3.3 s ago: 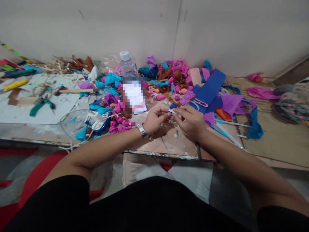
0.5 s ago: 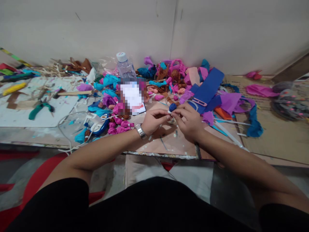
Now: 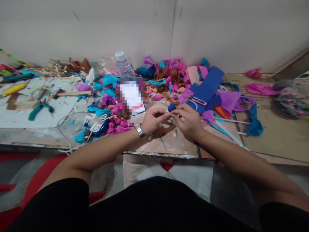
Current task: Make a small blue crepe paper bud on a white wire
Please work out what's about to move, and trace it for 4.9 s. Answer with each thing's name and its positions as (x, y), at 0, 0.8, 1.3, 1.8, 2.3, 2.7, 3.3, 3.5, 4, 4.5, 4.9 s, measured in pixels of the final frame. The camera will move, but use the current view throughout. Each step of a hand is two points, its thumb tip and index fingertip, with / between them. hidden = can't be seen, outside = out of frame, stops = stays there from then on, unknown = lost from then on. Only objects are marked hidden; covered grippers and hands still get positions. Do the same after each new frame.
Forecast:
left hand: (173, 114)/(169, 115) (173, 116)/(169, 116) (173, 115)/(169, 117) (171, 115)/(168, 117) (172, 115)/(168, 117) (173, 115)/(168, 117) (171, 115)/(167, 116) (171, 114)/(167, 115) (168, 116)/(164, 116) (164, 117)/(162, 117) (164, 117)/(162, 118)
right hand: (172, 115)/(170, 115) (172, 115)/(170, 116) (172, 115)/(169, 114) (171, 116)/(170, 116) (172, 116)/(173, 114) (174, 114)/(173, 114) (171, 115)/(170, 113) (173, 112)/(171, 112) (174, 111)/(173, 110) (174, 113)/(174, 112) (175, 113)/(177, 113)

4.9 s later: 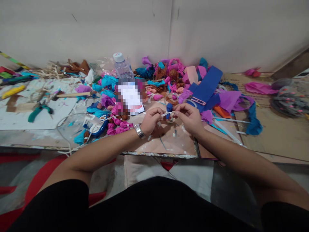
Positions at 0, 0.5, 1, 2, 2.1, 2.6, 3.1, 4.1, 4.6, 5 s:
small blue crepe paper bud with white wrapping: (169, 111) (171, 109) (171, 112) (171, 113) (170, 114) (168, 114) (167, 114) (167, 116) stops
left hand: (163, 117)/(161, 118) (163, 116)/(160, 117) (169, 115)/(166, 113) (173, 121)/(170, 121) (173, 121)/(170, 122) (173, 121)/(170, 120) (173, 121)/(170, 120) (171, 125)/(170, 119) (172, 127)/(172, 113) (172, 124)/(168, 116)
right hand: (175, 113)/(176, 113) (175, 110)/(177, 110) (174, 112)/(176, 111) (175, 113)/(174, 113) (174, 114)/(174, 113) (172, 114)/(172, 113) (171, 115)/(172, 115) (172, 115)/(173, 115) (171, 115)/(172, 116) (171, 117)/(172, 118)

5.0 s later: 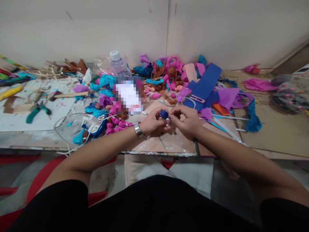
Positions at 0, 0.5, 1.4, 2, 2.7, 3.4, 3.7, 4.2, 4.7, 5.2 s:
left hand: (171, 123)/(167, 114) (172, 120)/(167, 113) (172, 121)/(169, 114) (167, 113)/(169, 113) (167, 112)/(166, 114) (169, 115)/(167, 113) (169, 114)/(167, 112) (169, 115)/(166, 112) (168, 113)/(166, 111) (168, 111)/(166, 113)
right hand: (170, 116)/(171, 116) (170, 114)/(171, 114) (173, 109)/(174, 109) (170, 113)/(172, 113) (169, 117)/(170, 114) (169, 114)/(168, 113) (168, 116)/(169, 114) (170, 113)/(171, 112) (172, 113)/(169, 110) (170, 115)/(167, 112)

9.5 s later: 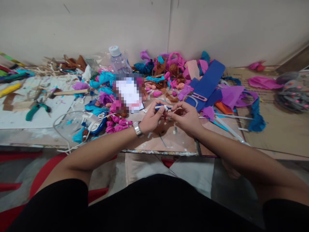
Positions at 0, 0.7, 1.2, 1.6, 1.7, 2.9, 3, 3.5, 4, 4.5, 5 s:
small blue crepe paper bud with white wrapping: (161, 108) (162, 110) (163, 110) (163, 109) (163, 110) (164, 113) (164, 113) (164, 113) (165, 114) (165, 113) (163, 111)
left hand: (165, 107)/(164, 106) (170, 113)/(167, 108) (171, 113)/(167, 109) (171, 111)/(167, 109) (171, 112)/(168, 109) (174, 120)/(170, 113) (174, 121)/(169, 113) (173, 119)/(169, 113) (174, 120)/(169, 114) (172, 118)/(170, 114) (170, 115)/(169, 111)
right hand: (167, 114)/(172, 111) (169, 114)/(169, 114) (170, 114)/(168, 115) (174, 112)/(171, 109) (175, 112)/(170, 107) (173, 117)/(167, 117) (173, 117)/(167, 117) (172, 116)/(167, 115) (171, 116)/(169, 115) (171, 118)/(168, 117) (172, 118)/(166, 117)

